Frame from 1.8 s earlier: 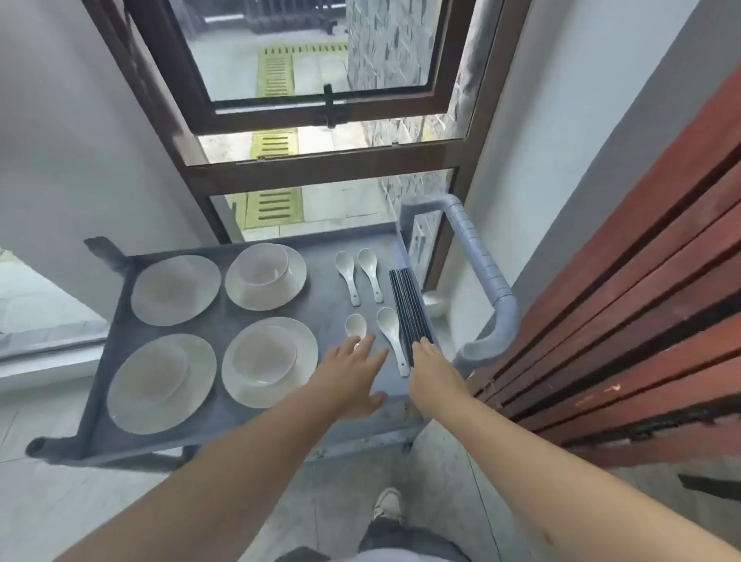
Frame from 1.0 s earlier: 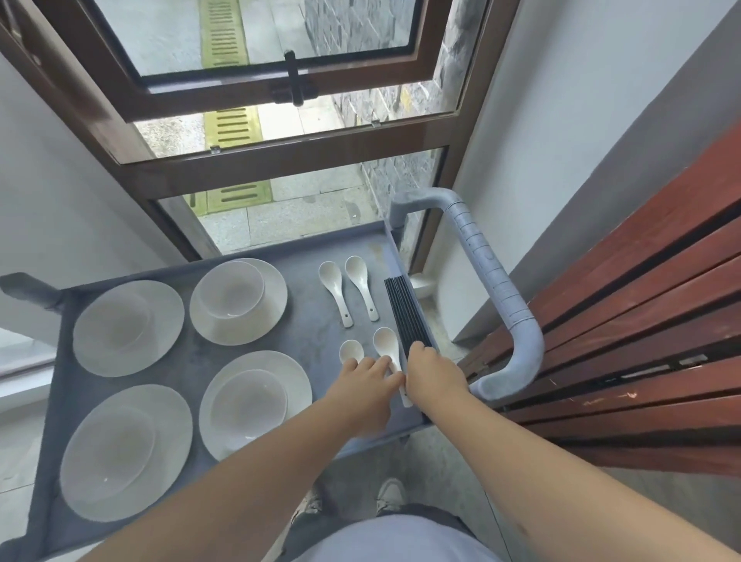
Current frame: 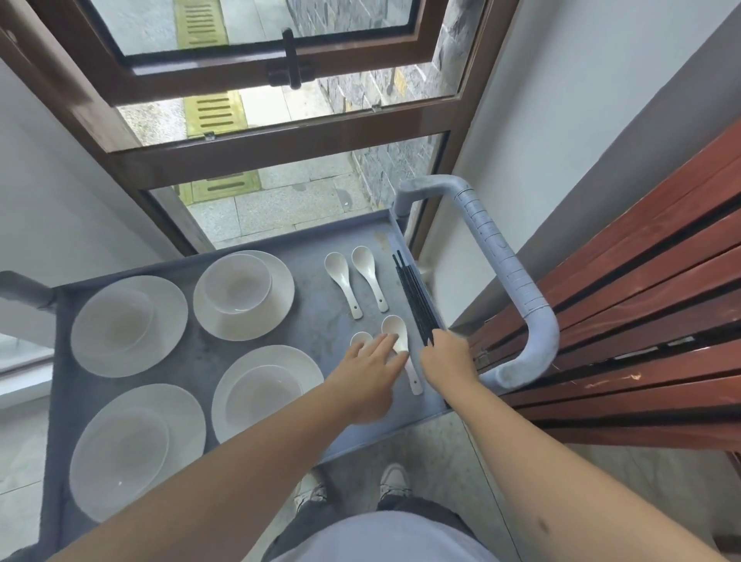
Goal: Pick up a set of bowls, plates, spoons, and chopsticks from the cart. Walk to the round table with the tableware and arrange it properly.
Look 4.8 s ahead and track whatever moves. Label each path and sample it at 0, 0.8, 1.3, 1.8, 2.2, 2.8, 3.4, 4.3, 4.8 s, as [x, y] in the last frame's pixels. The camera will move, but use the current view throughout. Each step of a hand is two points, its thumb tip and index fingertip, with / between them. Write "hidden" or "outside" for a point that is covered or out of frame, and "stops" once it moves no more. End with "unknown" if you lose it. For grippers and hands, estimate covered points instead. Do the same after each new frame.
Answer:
white bowl: [263, 397] [263, 397] [263, 397] [273, 402] [259, 443] outside hidden hidden hidden
white plate: [267, 396] [267, 396] [267, 396] [283, 408] [278, 436] outside hidden hidden hidden
white ceramic spoon: [401, 346] [337, 351] [326, 340] [335, 357] [315, 350] outside hidden hidden hidden
pair of black chopsticks: [413, 301] [344, 348] [330, 345] [338, 359] [317, 347] outside hidden hidden hidden
left hand: [384, 386]/[401, 347] [263, 446]/[240, 429] [262, 417]/[230, 402] [242, 411]/[245, 393] [233, 454]/[237, 443] outside unknown
right hand: [436, 351]/[434, 356] [346, 370]/[350, 373] [321, 368]/[328, 368] [328, 378]/[336, 385] [308, 374]/[306, 378] outside unknown

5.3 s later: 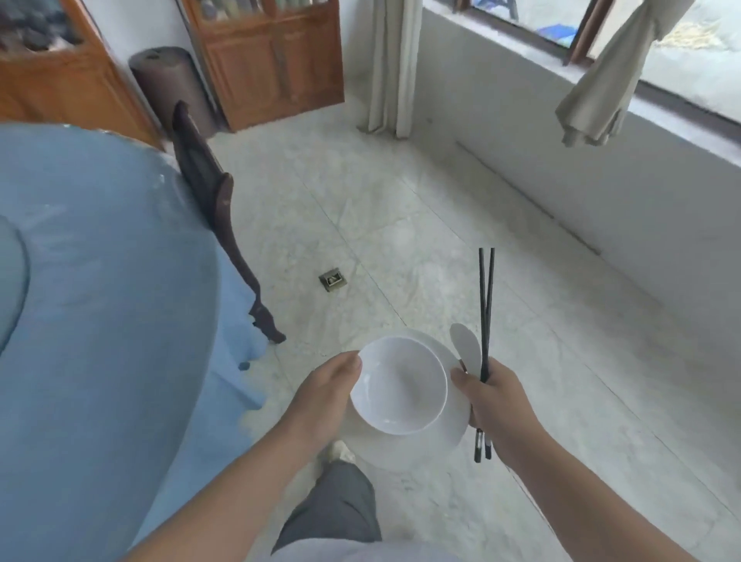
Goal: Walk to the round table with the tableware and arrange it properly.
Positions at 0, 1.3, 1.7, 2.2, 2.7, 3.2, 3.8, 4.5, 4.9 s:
white bowl: [398, 385] [271, 46] [210, 21] [143, 13] [56, 19] outside outside outside outside
white plate: [404, 401] [276, 44] [212, 19] [145, 9] [58, 12] outside outside outside outside
white ceramic spoon: [467, 349] [292, 33] [231, 13] [156, 5] [50, 6] outside outside outside outside
pair of black chopsticks: [484, 353] [299, 27] [237, 8] [160, 1] [56, 4] outside outside outside outside
left hand: [356, 356]/[372, 353] [247, 28]/[257, 34] [184, 1]/[194, 7] outside/[126, 1] [36, 15]/[39, 5] outside outside outside outside
right hand: [455, 376]/[455, 381] [293, 44]/[297, 44] [232, 22]/[234, 24] [160, 15]/[163, 12] [63, 17]/[65, 14] outside outside outside outside

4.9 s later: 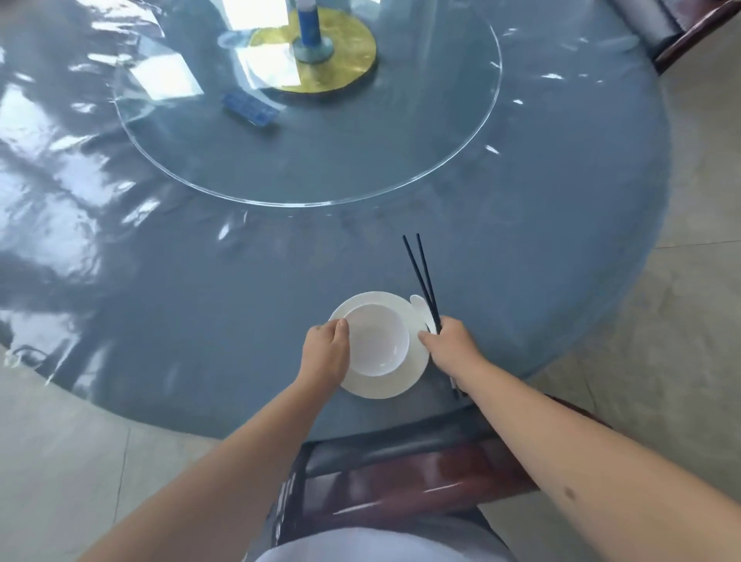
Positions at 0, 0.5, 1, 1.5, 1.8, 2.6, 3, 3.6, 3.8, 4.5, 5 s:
white bowl: [375, 340] [375, 329] [384, 330] [378, 328] [369, 323] [367, 323] [367, 323] [367, 323] [371, 322] stops
white ceramic spoon: [423, 313] [434, 299] [385, 333] [392, 332] [378, 325] [385, 327] stops
pair of black chopsticks: [434, 313] [447, 302] [428, 316] [432, 297] [422, 301] [435, 331] [408, 332] stops
left hand: [339, 322]/[340, 350] [343, 315]/[331, 306] [367, 332]/[374, 343] [351, 349]/[334, 334] [347, 345]/[333, 324] [442, 400]/[448, 408] [423, 395]/[427, 396] [400, 381]/[396, 384] [374, 347]/[359, 323] [382, 353]/[360, 334] [383, 353]/[359, 331]
right hand: [422, 335]/[420, 334] [430, 318]/[435, 328] [413, 339]/[419, 343] [409, 324]/[417, 324] [397, 319]/[418, 318] [424, 335]/[417, 349] [410, 357]/[414, 354] [411, 357]/[416, 358] [409, 353]/[416, 347] stops

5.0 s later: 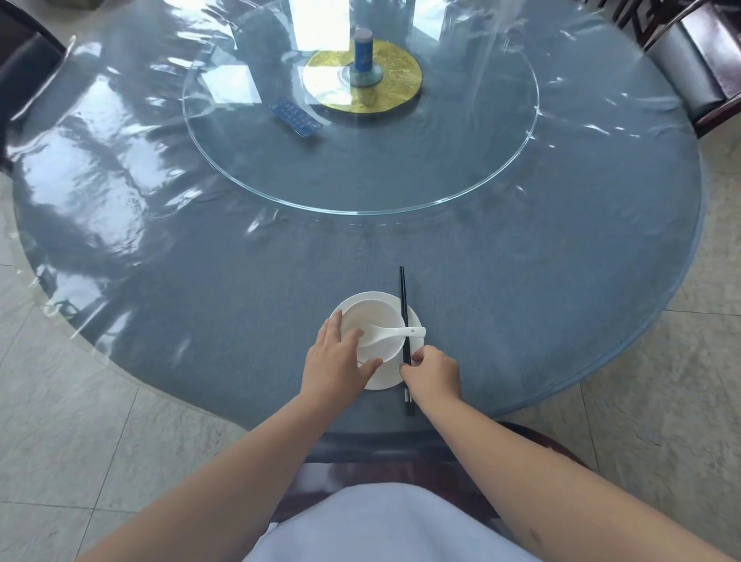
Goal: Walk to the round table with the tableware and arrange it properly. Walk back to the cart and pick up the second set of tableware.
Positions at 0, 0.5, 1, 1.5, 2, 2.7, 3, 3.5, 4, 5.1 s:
pair of black chopsticks: [406, 340] [404, 311] [404, 311] hidden hidden hidden hidden hidden hidden hidden
left hand: [377, 358]/[359, 334] [330, 384]/[295, 324] [9, 552]/outside outside outside outside outside outside outside outside
right hand: [406, 365]/[412, 359] [370, 371]/[397, 313] [73, 521]/[66, 422] outside outside outside outside outside outside outside

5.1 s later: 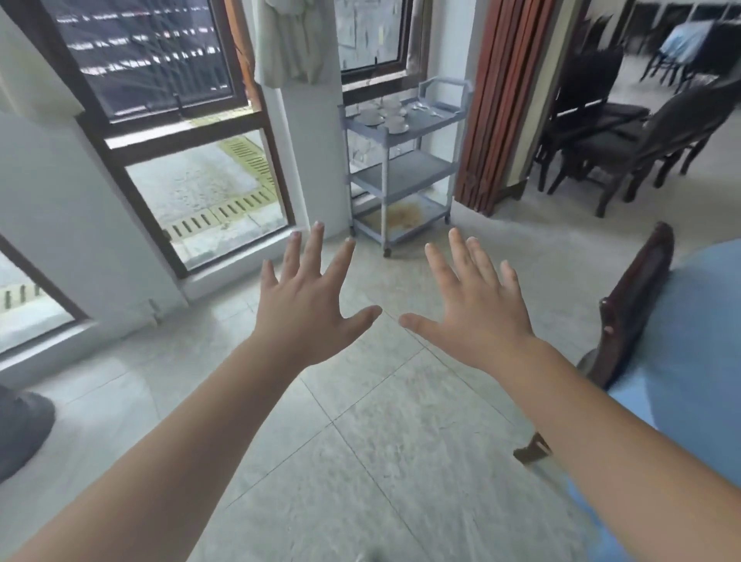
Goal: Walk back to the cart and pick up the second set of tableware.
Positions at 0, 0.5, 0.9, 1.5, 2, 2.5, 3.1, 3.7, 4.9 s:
left hand: [380, 306]/[348, 236] [436, 172]/[423, 140] [434, 136]/[423, 120] [440, 108]/[433, 99] [448, 96]/[441, 90] [446, 109]/[440, 106] stops
right hand: [400, 310]/[434, 239] [453, 175]/[473, 151] [444, 136]/[457, 119] [450, 109]/[460, 100] [453, 97]/[457, 90] [448, 106]/[449, 104] [452, 110]/[449, 111] [448, 111]/[448, 111] [439, 108]/[440, 111]

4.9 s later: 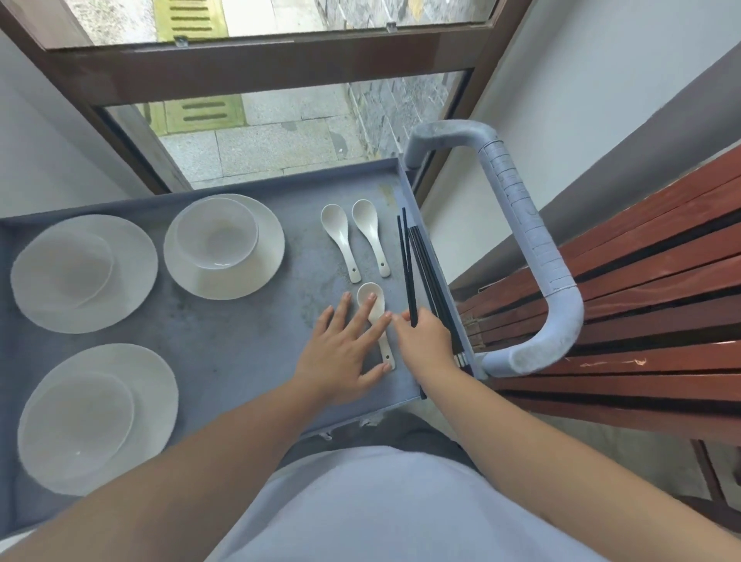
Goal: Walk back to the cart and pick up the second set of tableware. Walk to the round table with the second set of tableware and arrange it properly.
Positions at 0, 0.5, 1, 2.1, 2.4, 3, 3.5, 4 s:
white bowl: [76, 424] [76, 424] [76, 424] [111, 423] [91, 473] outside outside hidden
white plate: [98, 418] [98, 418] [98, 418] [132, 423] [121, 468] outside outside hidden
white ceramic spoon: [376, 317] [370, 305] [291, 347] [204, 374] [190, 387] outside outside hidden
pair of black chopsticks: [409, 272] [364, 281] [286, 320] [205, 360] [186, 370] outside outside hidden
left hand: [390, 360]/[387, 311] [314, 405]/[301, 357] [190, 404]/[183, 371] [77, 431]/[86, 410] [53, 507]/[61, 477] outside unknown
right hand: [394, 312]/[397, 321] [376, 327]/[386, 329] [282, 364]/[278, 358] [195, 394]/[192, 395] [184, 408]/[183, 413] outside outside unknown

